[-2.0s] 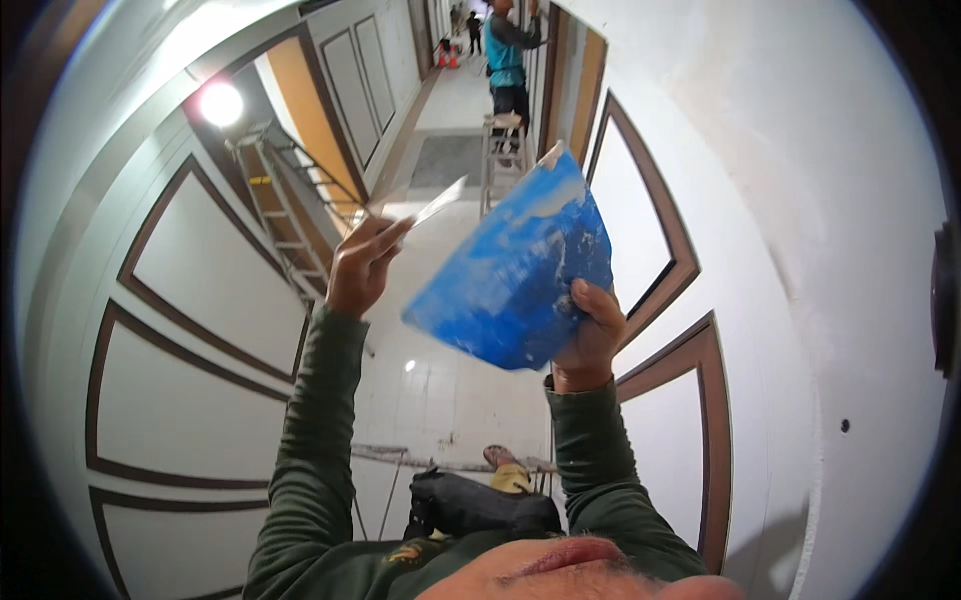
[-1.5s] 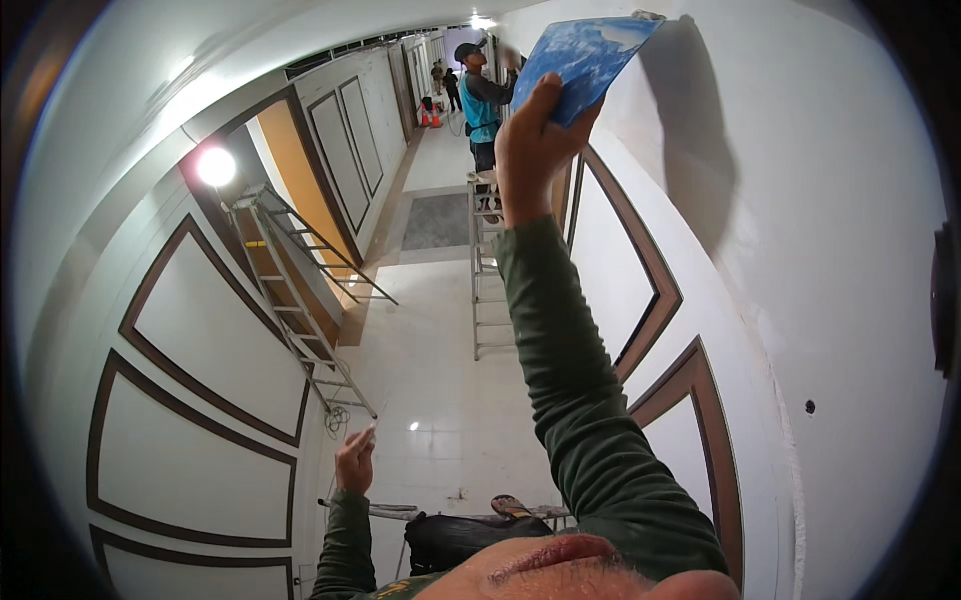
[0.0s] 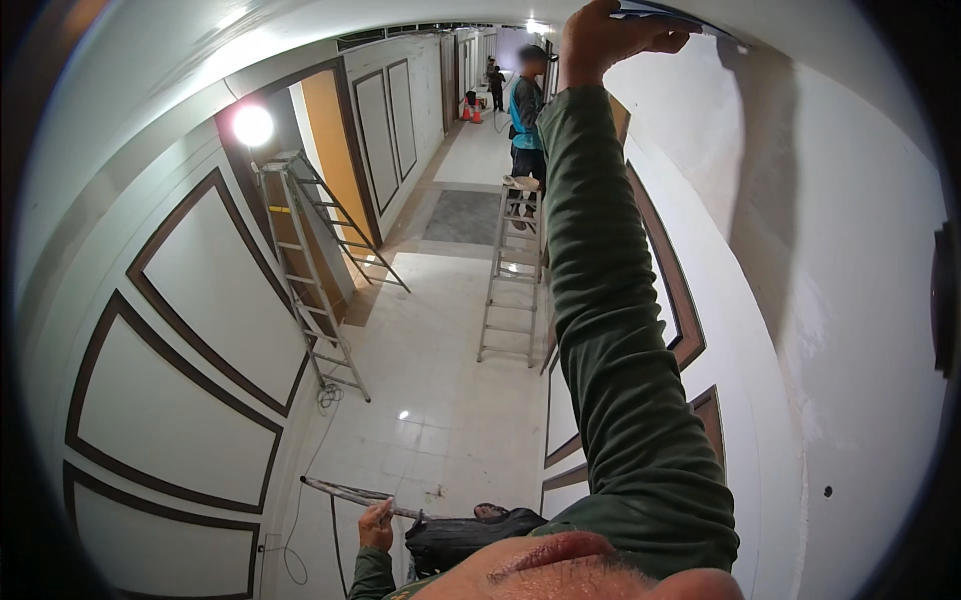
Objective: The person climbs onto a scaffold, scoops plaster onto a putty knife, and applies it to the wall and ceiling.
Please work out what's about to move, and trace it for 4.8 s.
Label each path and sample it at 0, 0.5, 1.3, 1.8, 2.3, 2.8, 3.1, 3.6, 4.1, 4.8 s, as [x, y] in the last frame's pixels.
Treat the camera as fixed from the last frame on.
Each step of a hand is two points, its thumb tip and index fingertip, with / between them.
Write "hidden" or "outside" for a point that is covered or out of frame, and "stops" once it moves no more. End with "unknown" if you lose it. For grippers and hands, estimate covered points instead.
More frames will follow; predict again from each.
wide blue plastic scraper: [664, 15] [635, 46] [726, 82] [659, 141] [654, 76] [720, 100] [659, 128] [642, 60] [832, 185] [638, 487]
metal putty knife with teal handle: [387, 510] [385, 511] hidden hidden hidden hidden hidden hidden [392, 513] [678, 95]
left hand: [388, 514]/[390, 502] [384, 517]/[386, 505] [373, 528]/[377, 517] [374, 533]/[379, 524] [382, 531]/[389, 521] [371, 531]/[380, 522] [363, 534]/[371, 523] [372, 528]/[380, 516] [392, 521]/[396, 511] [673, 134]/[673, 108]
right hand: [620, 3]/[697, 25] [648, 62]/[666, 53] [767, 100]/[787, 76] [694, 181]/[720, 140] [678, 88]/[692, 64] [757, 96]/[771, 80] [663, 150]/[700, 135] [662, 67]/[671, 58] [859, 317]/[884, 219] [638, 528]/[666, 486]

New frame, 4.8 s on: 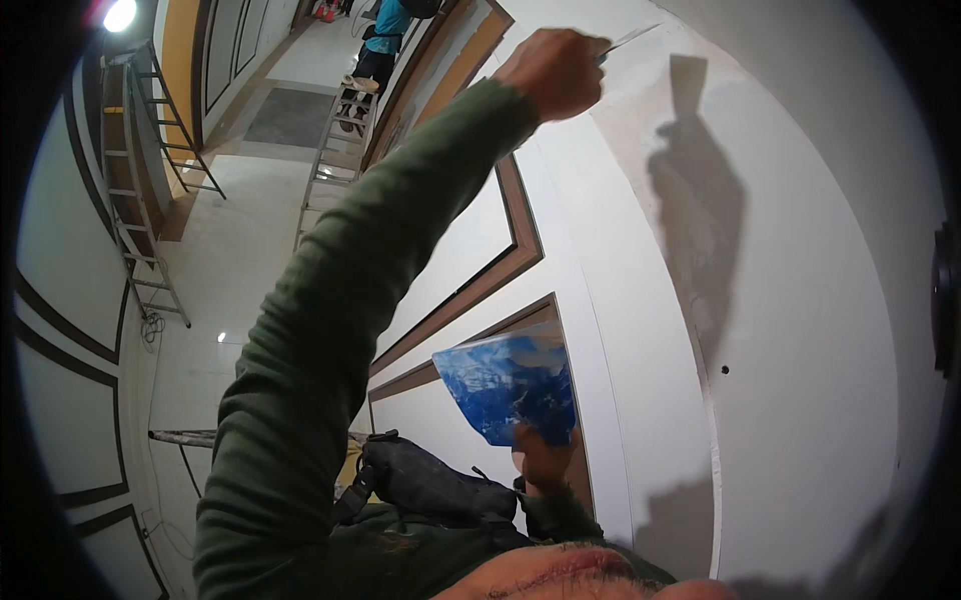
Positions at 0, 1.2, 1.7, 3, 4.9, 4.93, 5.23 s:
wide blue plastic scraper: [510, 387] [510, 397] [507, 395] [505, 396] [523, 205] [521, 202] [497, 207]
metal putty knife with teal handle: [616, 43] [697, 49] [702, 54] [699, 38] [295, 297] [294, 296] [317, 272]
left hand: [596, 71]/[603, 51] [663, 73]/[647, 72] [661, 96]/[658, 103] [669, 77]/[662, 83] [286, 326]/[282, 287] [284, 326]/[282, 285] [296, 311]/[295, 257]
right hand: [520, 427]/[538, 386] [523, 434]/[522, 413] [519, 431]/[522, 416] [519, 431]/[519, 411] [537, 242]/[558, 208] [533, 239]/[555, 206] [516, 241]/[535, 213]

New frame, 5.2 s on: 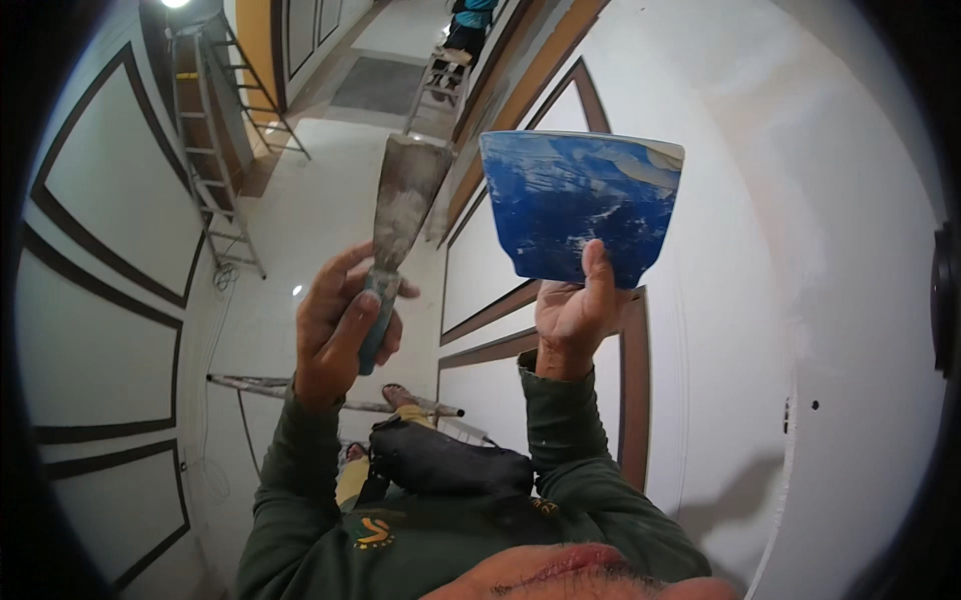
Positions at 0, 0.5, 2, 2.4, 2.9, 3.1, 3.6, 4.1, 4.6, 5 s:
wide blue plastic scraper: [581, 206] [431, 290] [224, 358] [271, 363] [452, 401] [490, 435] [551, 498] [623, 529] [612, 598] [629, 560]
metal putty knife with teal handle: [389, 258] [389, 394] [222, 428] [246, 442] [386, 438] [438, 364] [480, 515] [552, 547] [623, 519] outside
left hand: [364, 295]/[367, 241] [383, 344]/[396, 327] [201, 397]/[212, 392] [236, 403]/[245, 394] [399, 416]/[405, 416] [430, 440]/[433, 438] [490, 493]/[510, 484] [574, 517]/[588, 515] [592, 569]/[596, 570] [609, 543]/[614, 539]
right hand: [597, 244]/[620, 216] [472, 310]/[467, 281] [787, 551]/[779, 538] [787, 566]/[779, 554] [787, 559]/[779, 547] [787, 556]/[780, 544] [781, 547]/[775, 536] [747, 548]/[743, 541] [559, 583]/[567, 568] outside

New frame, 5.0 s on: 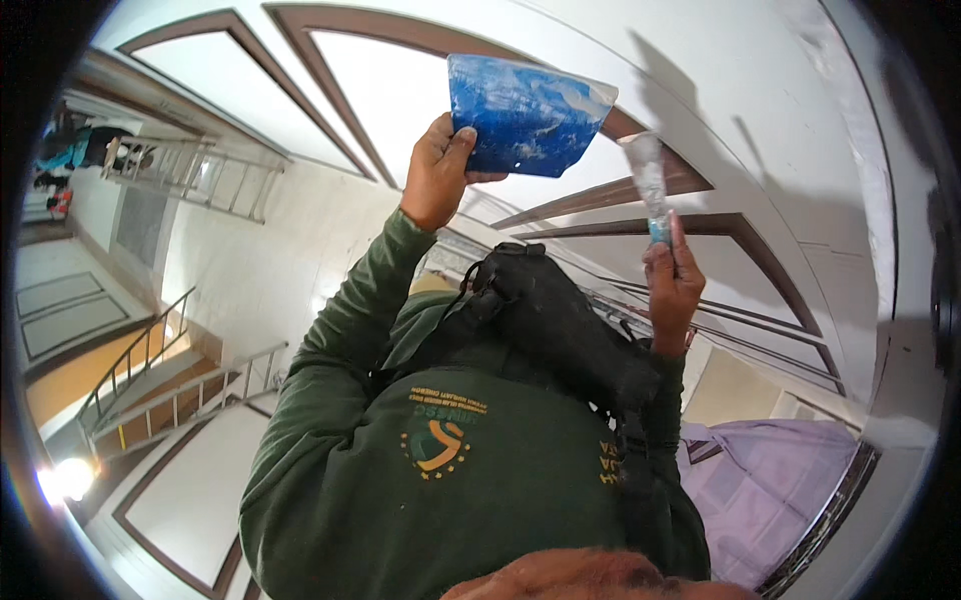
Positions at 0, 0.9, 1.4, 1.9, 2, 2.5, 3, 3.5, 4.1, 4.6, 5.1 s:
wide blue plastic scraper: [526, 115] [612, 164] [648, 218] [668, 246] [665, 260] [680, 281] [635, 261] [503, 221] [443, 210] [444, 220] [441, 228]
metal putty knife with teal handle: [653, 198] [698, 253] [682, 290] [677, 325] [682, 324] [640, 382] [633, 370] [493, 336] [492, 322] stops
left hand: [470, 131]/[483, 122] [571, 139]/[575, 135] [628, 180]/[631, 179] [664, 209]/[662, 211] [664, 222]/[661, 227] [703, 247]/[710, 254] [650, 237]/[651, 240] [501, 207]/[502, 205] [444, 199]/[441, 195] [442, 208]/[442, 206] [439, 216]/[439, 210]
right hand: [659, 246]/[673, 215] [685, 293]/[700, 271] [667, 327]/[683, 310] [662, 355]/[679, 343] [669, 352]/[687, 340] [646, 406]/[634, 383] [625, 383]/[619, 376] [486, 338]/[488, 336] [484, 321]/[483, 325] [502, 325]/[501, 326] [508, 328]/[506, 325]

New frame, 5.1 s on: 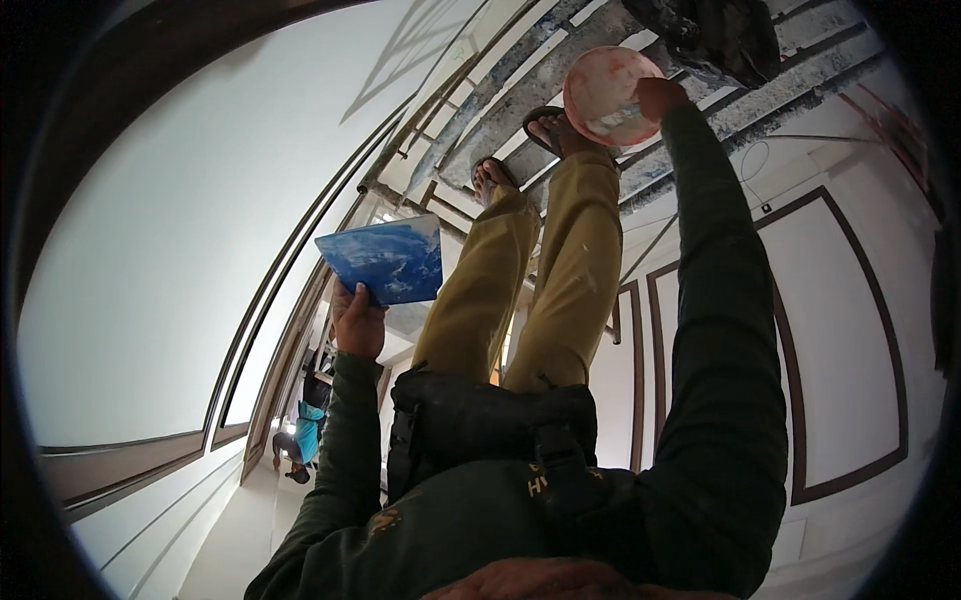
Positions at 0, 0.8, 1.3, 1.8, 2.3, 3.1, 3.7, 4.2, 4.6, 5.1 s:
wide blue plastic scraper: [384, 261] [391, 363] outside hidden hidden outside outside outside [353, 594] [396, 564]
metal putty knife with teal handle: [626, 112] [772, 295] hidden hidden hidden outside outside outside [388, 592] [442, 560]
left hand: [357, 286]/[353, 262] [258, 386]/[248, 301] unknown
right hand: [644, 97]/[638, 94] [798, 353]/[814, 299] unknown

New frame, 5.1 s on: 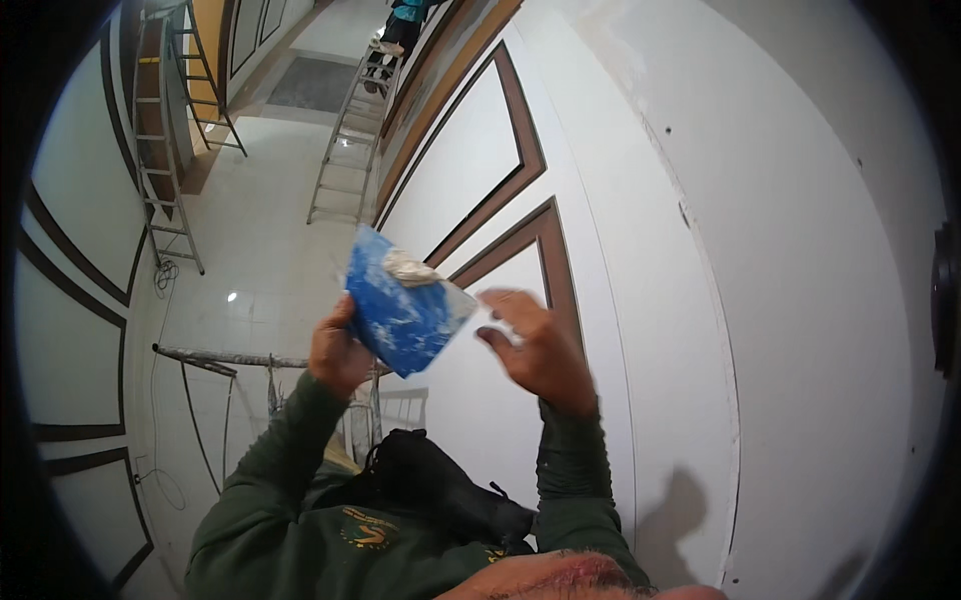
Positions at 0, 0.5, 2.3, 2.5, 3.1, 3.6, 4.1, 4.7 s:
wide blue plastic scraper: [405, 303] [342, 251] [567, 52] [633, 25] [649, 6] outside outside [651, 0]
metal putty knife with teal handle: [353, 316] [278, 255] [407, 76] [334, 144] [276, 241] [281, 238] [279, 248] [282, 246]
left hand: [345, 292]/[370, 282] [287, 256]/[302, 245] [415, 61]/[423, 62] [328, 130]/[336, 129] [266, 225]/[276, 225] [272, 223]/[282, 224] [271, 235]/[281, 236] [275, 231]/[284, 234]
right hand: [485, 335]/[483, 300] [748, 247]/[745, 231] [523, 77]/[541, 67] [599, 17]/[617, 26] outside/[661, 15] outside outside outside/[661, 4]

